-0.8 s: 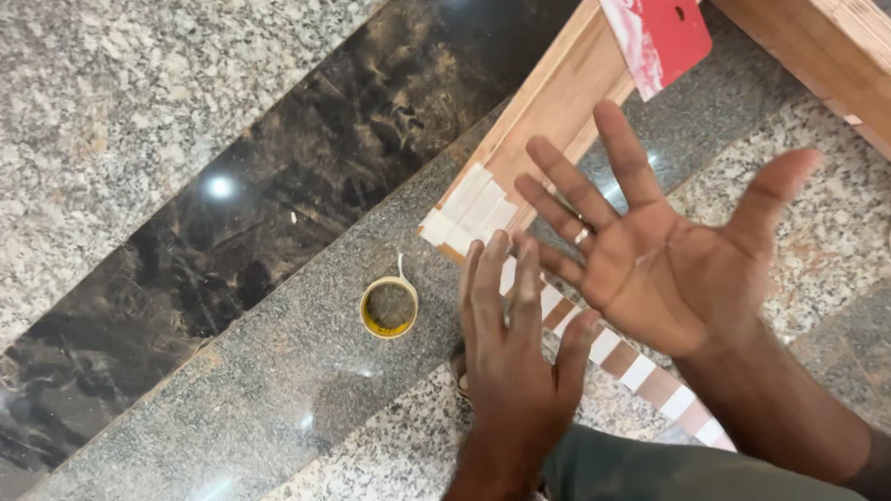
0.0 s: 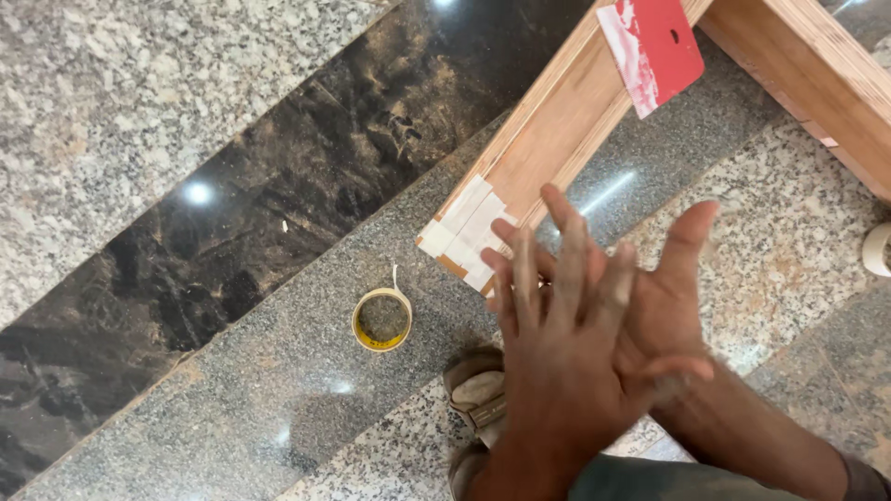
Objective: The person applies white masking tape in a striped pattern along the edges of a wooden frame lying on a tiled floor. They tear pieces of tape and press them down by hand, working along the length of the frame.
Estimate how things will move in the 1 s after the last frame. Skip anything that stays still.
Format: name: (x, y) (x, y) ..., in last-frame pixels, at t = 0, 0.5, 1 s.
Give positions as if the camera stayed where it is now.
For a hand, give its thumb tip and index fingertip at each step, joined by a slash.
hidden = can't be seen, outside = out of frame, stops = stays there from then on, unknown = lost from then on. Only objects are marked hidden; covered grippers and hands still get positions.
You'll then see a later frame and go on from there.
left hand: (708, 371)/(617, 247) (723, 389)/(641, 260) (683, 318)/(603, 214)
right hand: (731, 208)/(550, 187) (762, 226)/(600, 187) (733, 235)/(603, 205)

